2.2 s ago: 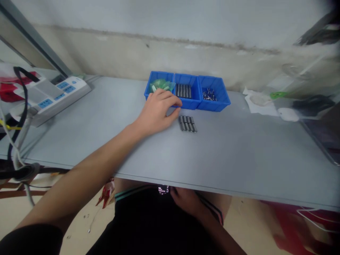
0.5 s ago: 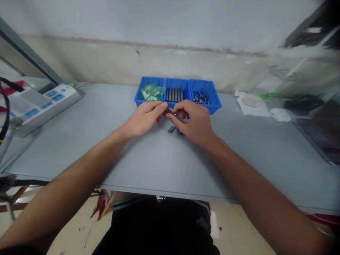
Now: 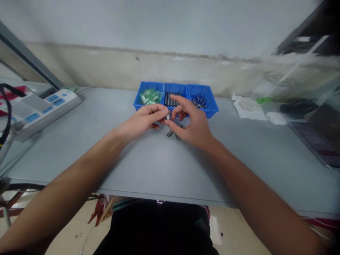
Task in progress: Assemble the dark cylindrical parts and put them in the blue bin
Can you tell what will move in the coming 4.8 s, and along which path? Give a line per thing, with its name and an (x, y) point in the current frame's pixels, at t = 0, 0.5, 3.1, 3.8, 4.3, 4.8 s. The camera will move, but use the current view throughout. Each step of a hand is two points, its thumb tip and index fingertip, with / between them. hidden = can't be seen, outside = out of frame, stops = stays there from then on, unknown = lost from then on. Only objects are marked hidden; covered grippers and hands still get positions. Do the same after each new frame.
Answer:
dark metal cylinder: (168, 117) (176, 92) hidden hidden hidden hidden
dark metal cylinder: (170, 133) (170, 133) (169, 126) (169, 120) stops
left hand: (169, 111)/(166, 119) (169, 122)/(168, 124) (165, 127)/(167, 126) (171, 113)/(170, 105) (171, 112)/(173, 108) (171, 117)/(173, 108)
right hand: (167, 122)/(164, 109) (175, 99)/(174, 93) (169, 194)/(162, 194) (176, 115)/(168, 108) (168, 123)/(170, 116) (169, 124)/(169, 118)

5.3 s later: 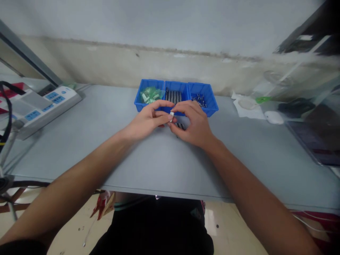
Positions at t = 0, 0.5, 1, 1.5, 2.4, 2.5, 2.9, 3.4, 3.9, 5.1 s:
left hand: (174, 118)/(173, 107) (172, 111)/(173, 106) (175, 114)/(172, 110) (177, 118)/(172, 110) (174, 117)/(172, 106) (175, 117)/(172, 106) (176, 117)/(171, 106) (177, 117)/(173, 108) (177, 116)/(175, 107) (174, 118)/(173, 106)

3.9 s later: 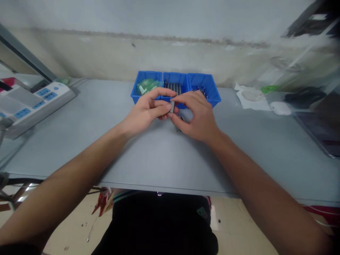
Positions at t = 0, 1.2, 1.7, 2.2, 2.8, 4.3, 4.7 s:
right hand: (171, 113)/(169, 105) (171, 113)/(168, 106) (172, 113)/(169, 107) (170, 114)/(169, 107) (170, 115)/(173, 112) (168, 114)/(166, 106) (170, 114)/(169, 109)

